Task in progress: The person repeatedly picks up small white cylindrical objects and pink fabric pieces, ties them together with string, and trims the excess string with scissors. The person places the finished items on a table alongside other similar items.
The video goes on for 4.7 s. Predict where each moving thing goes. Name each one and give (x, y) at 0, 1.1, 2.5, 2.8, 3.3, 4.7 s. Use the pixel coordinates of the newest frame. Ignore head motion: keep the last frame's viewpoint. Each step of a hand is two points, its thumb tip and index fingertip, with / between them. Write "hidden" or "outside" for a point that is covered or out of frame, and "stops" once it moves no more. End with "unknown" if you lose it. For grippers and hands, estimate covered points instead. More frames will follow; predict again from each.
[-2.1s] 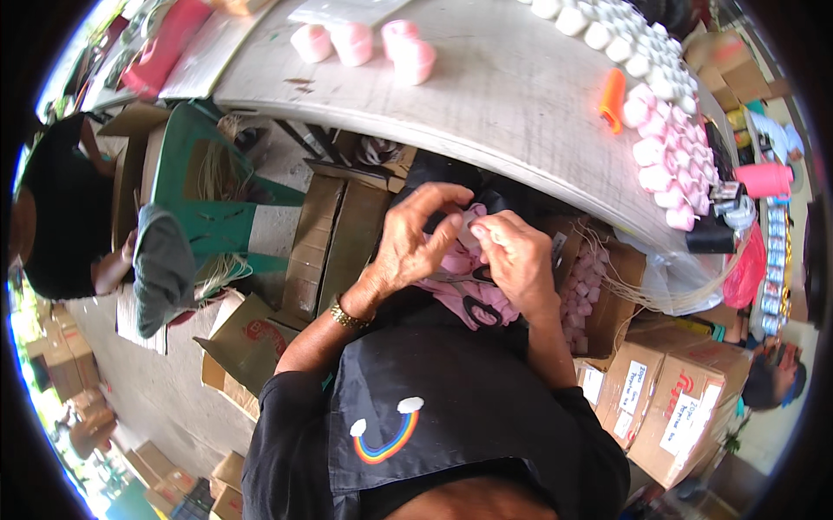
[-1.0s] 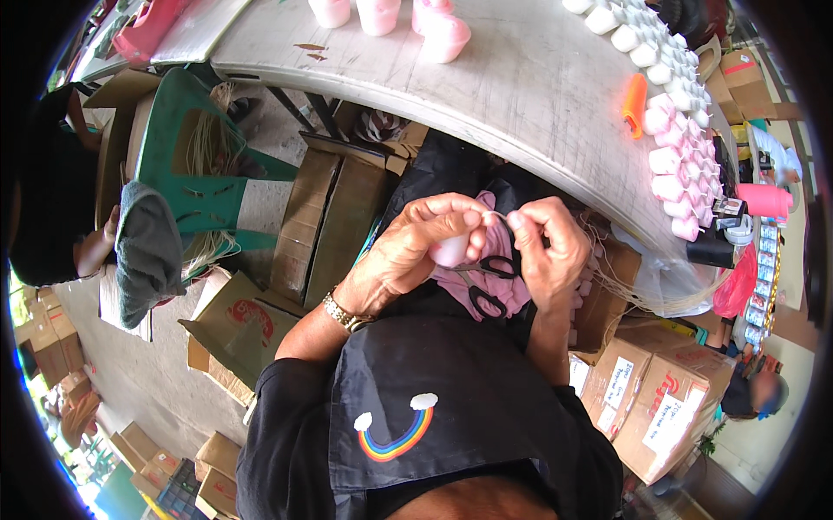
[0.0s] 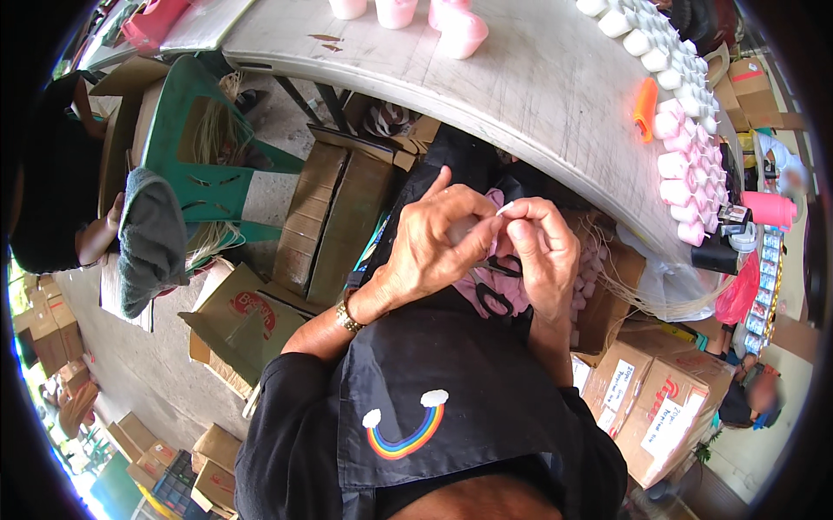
small pale pink cylindrical candle: (463, 231) (446, 229) (456, 224) (452, 220) (451, 219) (444, 214)
left hand: (496, 227)/(487, 219) (485, 220)/(481, 223) (485, 220)/(482, 217) (486, 221)/(484, 215) (488, 220)/(487, 211) (482, 211)/(480, 207)
right hand: (510, 219)/(502, 223) (492, 224)/(494, 226) (496, 216)/(501, 207) (498, 214)/(503, 205) (495, 211)/(497, 206) (493, 206)/(493, 198)

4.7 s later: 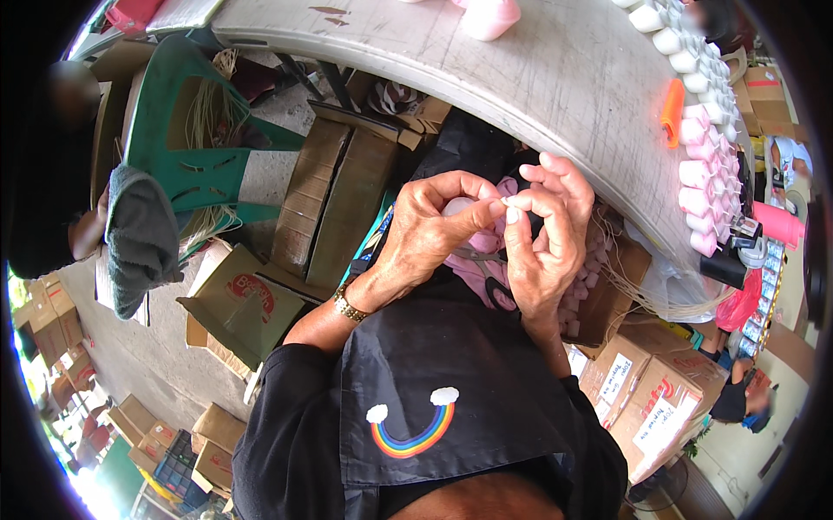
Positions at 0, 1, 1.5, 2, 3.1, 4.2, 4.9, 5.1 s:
small pale pink cylindrical candle: (458, 211) (451, 213) (453, 218) (449, 218) (410, 192) (439, 196) (424, 182) (440, 195)
black-handled scissors: (491, 270) (491, 270) (491, 270) (491, 270) (491, 270) (619, 170) (607, 108) (607, 108)
short white string: hidden hidden hidden hidden hidden (473, 241) (447, 208) (453, 227)
left hand: (500, 210)/(496, 205) (494, 213)/(489, 207) (494, 218)/(493, 210) (476, 212)/(485, 208) (443, 178)/(446, 189) (424, 192)/(458, 149) (393, 141)/(430, 148) (415, 153)/(452, 161)
right hand: (512, 205)/(513, 198) (508, 203)/(513, 199) (508, 200)/(513, 201) (517, 208)/(524, 200) (525, 220)/(530, 202) (625, 188)/(631, 163) (469, 258)/(471, 229) (459, 239)/(445, 229)

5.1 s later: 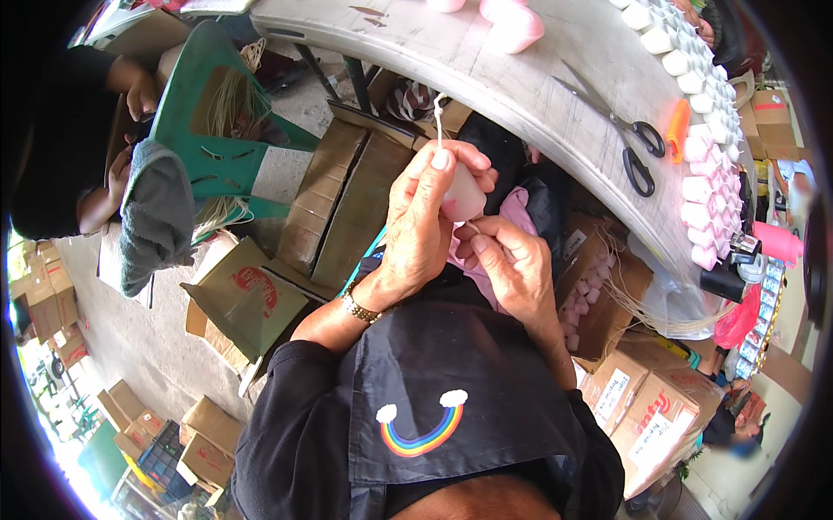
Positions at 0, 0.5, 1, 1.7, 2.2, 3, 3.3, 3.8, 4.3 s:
small pale pink cylindrical candle: (461, 192) (449, 196) (398, 165) (452, 219) (424, 195) (491, 185) (507, 214) (475, 204) (484, 214)
pink cloth: (492, 250) (492, 250) (492, 250) (530, 256) (544, 264) (541, 226) (555, 221) (555, 221) (562, 219)
short white string: (470, 225) (457, 226) (434, 251) hidden hidden (575, 165) (557, 158) (611, 235) (621, 245)
left hand: (441, 150)/(474, 162) (437, 128)/(465, 156) (378, 107)/(408, 123) (482, 176)/(485, 203) (427, 132)/(455, 156) (523, 205)/(497, 138) (535, 248)/(524, 174) (506, 220)/(498, 187) (539, 238)/(523, 208)
right hand: (473, 239)/(460, 229) (452, 263)/(452, 269) (485, 246)/(477, 239) (585, 258)/(569, 259) (553, 226)/(537, 211) (500, 226)/(512, 181) (560, 231)/(553, 181) (592, 229)/(571, 196) (597, 242)/(563, 197)

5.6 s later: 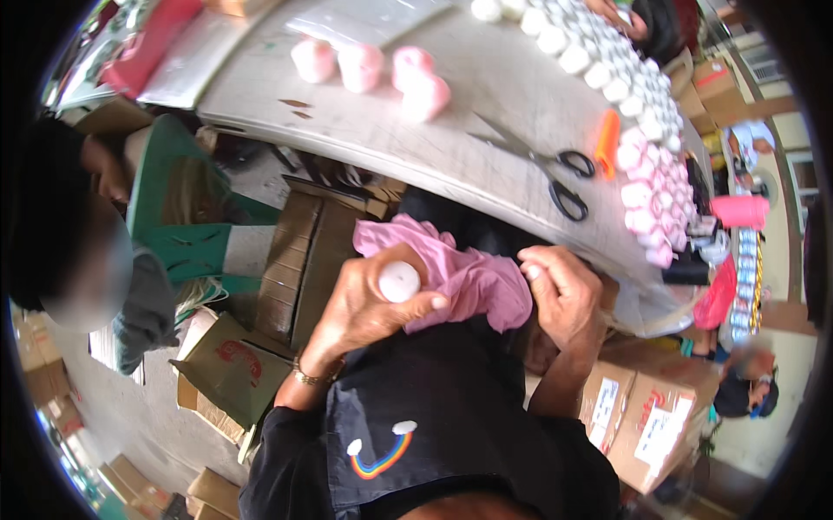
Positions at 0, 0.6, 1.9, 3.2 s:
small pale pink cylindrical candle: (398, 281) (376, 246) (386, 218) (397, 248)
left hand: (442, 299)/(411, 282) (416, 259)/(396, 251) (398, 248)/(376, 190) (214, 48)/(183, 29)
right hand: (519, 287)/(517, 276) (410, 200)/(394, 186) (374, 245)/(380, 196) (389, 268)/(396, 224)

